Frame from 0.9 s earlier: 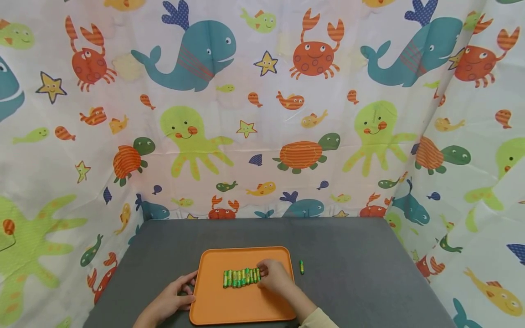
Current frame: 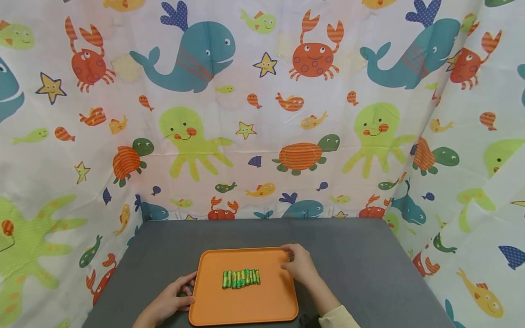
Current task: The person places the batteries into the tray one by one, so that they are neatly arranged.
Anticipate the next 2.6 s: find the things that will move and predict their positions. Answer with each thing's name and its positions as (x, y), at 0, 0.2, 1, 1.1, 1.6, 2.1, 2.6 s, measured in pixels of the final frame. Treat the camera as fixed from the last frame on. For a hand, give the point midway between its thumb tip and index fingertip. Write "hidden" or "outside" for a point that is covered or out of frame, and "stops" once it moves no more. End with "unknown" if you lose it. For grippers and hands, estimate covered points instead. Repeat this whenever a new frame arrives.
green and yellow battery: hidden hidden (299, 270) (299, 270) (288, 262) (266, 275) (261, 277)
right hand: (282, 256) (292, 257) (298, 269) (298, 269) (286, 261) (266, 274) (260, 275)

